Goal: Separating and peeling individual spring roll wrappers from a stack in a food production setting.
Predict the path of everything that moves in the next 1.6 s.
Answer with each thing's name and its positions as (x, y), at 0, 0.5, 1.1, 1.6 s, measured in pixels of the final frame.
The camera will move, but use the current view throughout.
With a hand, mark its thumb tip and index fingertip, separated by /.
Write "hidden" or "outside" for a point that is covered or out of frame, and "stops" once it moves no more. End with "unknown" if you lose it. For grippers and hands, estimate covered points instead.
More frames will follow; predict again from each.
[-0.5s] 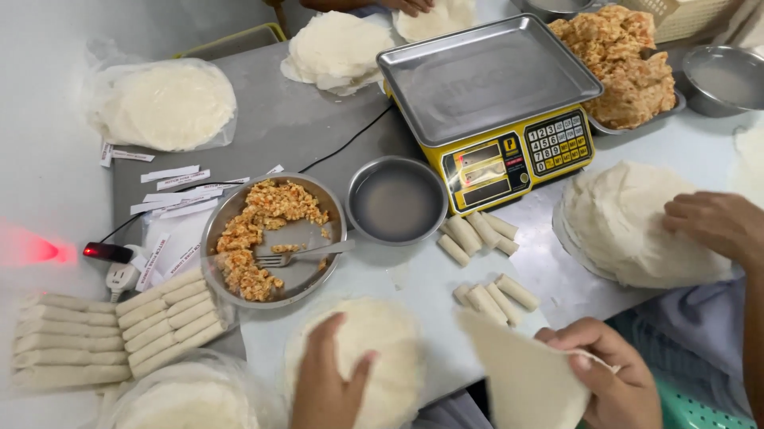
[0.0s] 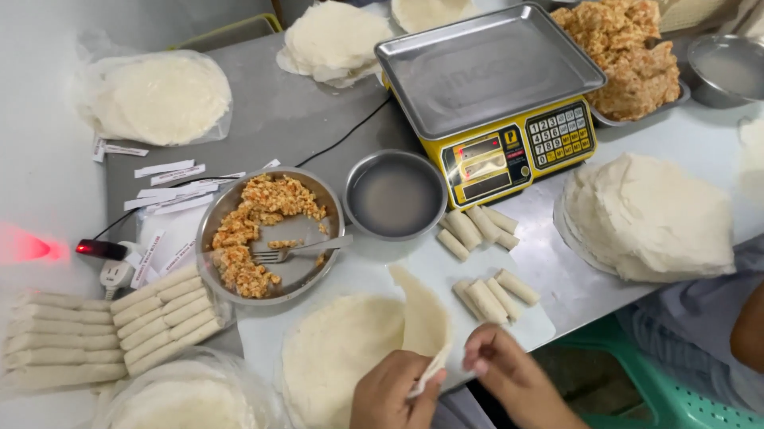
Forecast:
thin spring roll wrapper: (425, 324) (448, 348) (466, 370) (448, 360)
left hand: (441, 372)/(440, 370) (433, 378)/(432, 388) (429, 372)/(432, 384) (477, 405)/(448, 385)
right hand: (478, 355)/(471, 346) (453, 400)/(456, 380) (493, 370)/(489, 380) (468, 387)/(461, 383)

